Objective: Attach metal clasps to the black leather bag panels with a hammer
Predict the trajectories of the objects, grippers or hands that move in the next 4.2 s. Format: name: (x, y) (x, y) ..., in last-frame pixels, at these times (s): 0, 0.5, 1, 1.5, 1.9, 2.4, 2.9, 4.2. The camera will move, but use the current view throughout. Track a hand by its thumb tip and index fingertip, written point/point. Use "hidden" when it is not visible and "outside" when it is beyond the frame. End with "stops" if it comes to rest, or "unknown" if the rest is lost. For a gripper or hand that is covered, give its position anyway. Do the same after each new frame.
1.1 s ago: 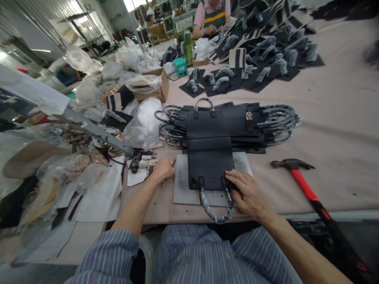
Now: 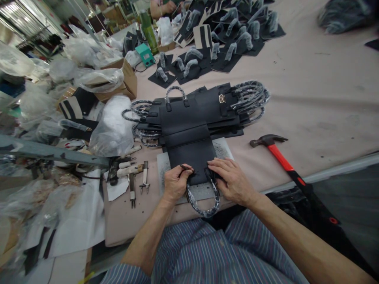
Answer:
red and black claw hammer: (288, 169) (288, 169) (288, 169) (282, 170) (271, 161) (307, 142) (232, 181) (267, 162)
small metal punch: (186, 169) (188, 168) (193, 169) (193, 169) (195, 170) (194, 169) (194, 171) (147, 172)
left hand: (189, 170)/(192, 170) (191, 170)/(194, 171) (194, 171)/(197, 173) (195, 173)/(198, 174) (195, 174)/(198, 175) (195, 173)/(197, 175) (195, 174)/(197, 177) (154, 174)/(153, 180)
right hand: (219, 179)/(208, 169) (219, 179)/(207, 169) (223, 180)/(210, 169) (279, 173)/(286, 176) (264, 171)/(265, 180) (244, 180)/(251, 183) (236, 188)/(249, 196) (204, 185)/(202, 171)

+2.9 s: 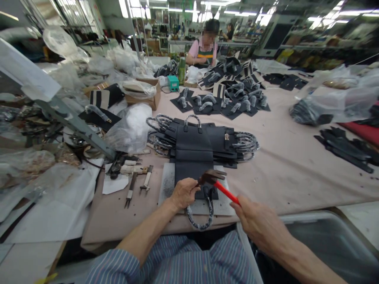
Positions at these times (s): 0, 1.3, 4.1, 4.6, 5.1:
black leather bag panel with handles: (194, 158) (194, 158) outside hidden hidden
red and black claw hammer: (232, 199) (253, 196) stops
small metal punch: (198, 185) (157, 175) hidden hidden hidden
left hand: (198, 188)/(199, 191) (162, 178)/(159, 183) outside unknown
right hand: (239, 201)/(245, 211) (205, 199)/(205, 187) unknown

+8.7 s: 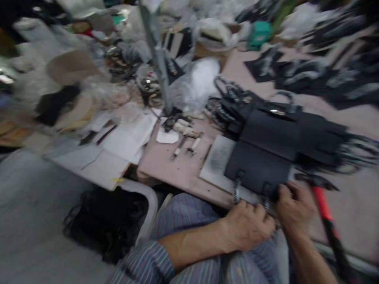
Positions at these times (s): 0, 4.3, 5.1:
black leather bag panel with handles and gold clasp: (266, 150) (258, 146) (268, 146)
left hand: (269, 230)/(264, 225) (228, 213)/(234, 212) (236, 178)/(244, 175)

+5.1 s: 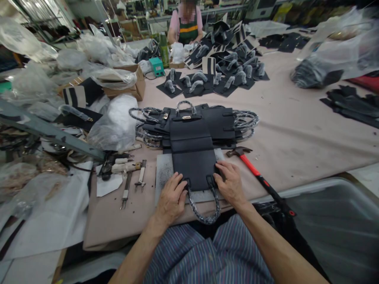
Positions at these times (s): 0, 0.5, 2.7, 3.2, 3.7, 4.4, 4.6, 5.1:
long two-pronged metal punch: (126, 190) (126, 190) (126, 190) (126, 190) (126, 190) (128, 180) (127, 181) (126, 187)
left hand: (183, 191)/(188, 184) (185, 197)/(192, 191) unknown

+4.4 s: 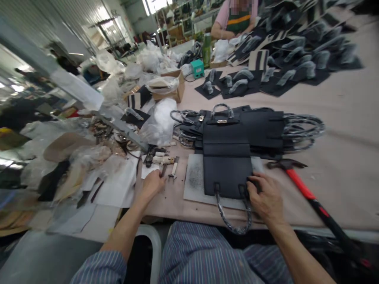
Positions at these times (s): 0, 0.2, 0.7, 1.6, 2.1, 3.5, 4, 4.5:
black leather bag panel with handles and gold clasp: (227, 155) (227, 155) (227, 155) (227, 155) (227, 155) (217, 132) (241, 73) (231, 152)
long two-pronged metal punch: (163, 170) (163, 171) (163, 175) (165, 178) stops
left hand: (164, 177)/(160, 178) (164, 177)/(160, 178) (169, 178)/(164, 180) (178, 176)/(180, 175) (204, 184)/(207, 180) (216, 110)/(230, 104) (188, 72)/(179, 77) (222, 187)/(212, 178)
right hand: (249, 183)/(248, 179) (251, 181)/(249, 178) (252, 182)/(250, 178) (254, 184)/(251, 179) (257, 185)/(251, 179) unknown

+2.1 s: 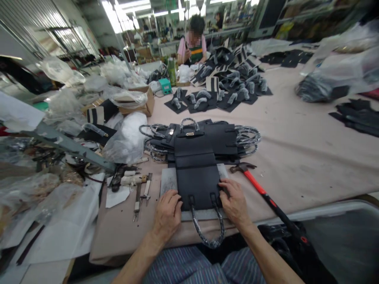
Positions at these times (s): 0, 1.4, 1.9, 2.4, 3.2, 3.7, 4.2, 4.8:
black leather bag panel with handles and gold clasp: (196, 166) (185, 146) (194, 97) (199, 162) (197, 165) stops
left hand: (178, 199)/(181, 195) (181, 125)/(193, 120) (148, 93)/(139, 97) (195, 199)/(186, 190) (181, 211)/(183, 205) (182, 205)/(190, 197) (194, 196)/(190, 197) (175, 194)/(176, 195)

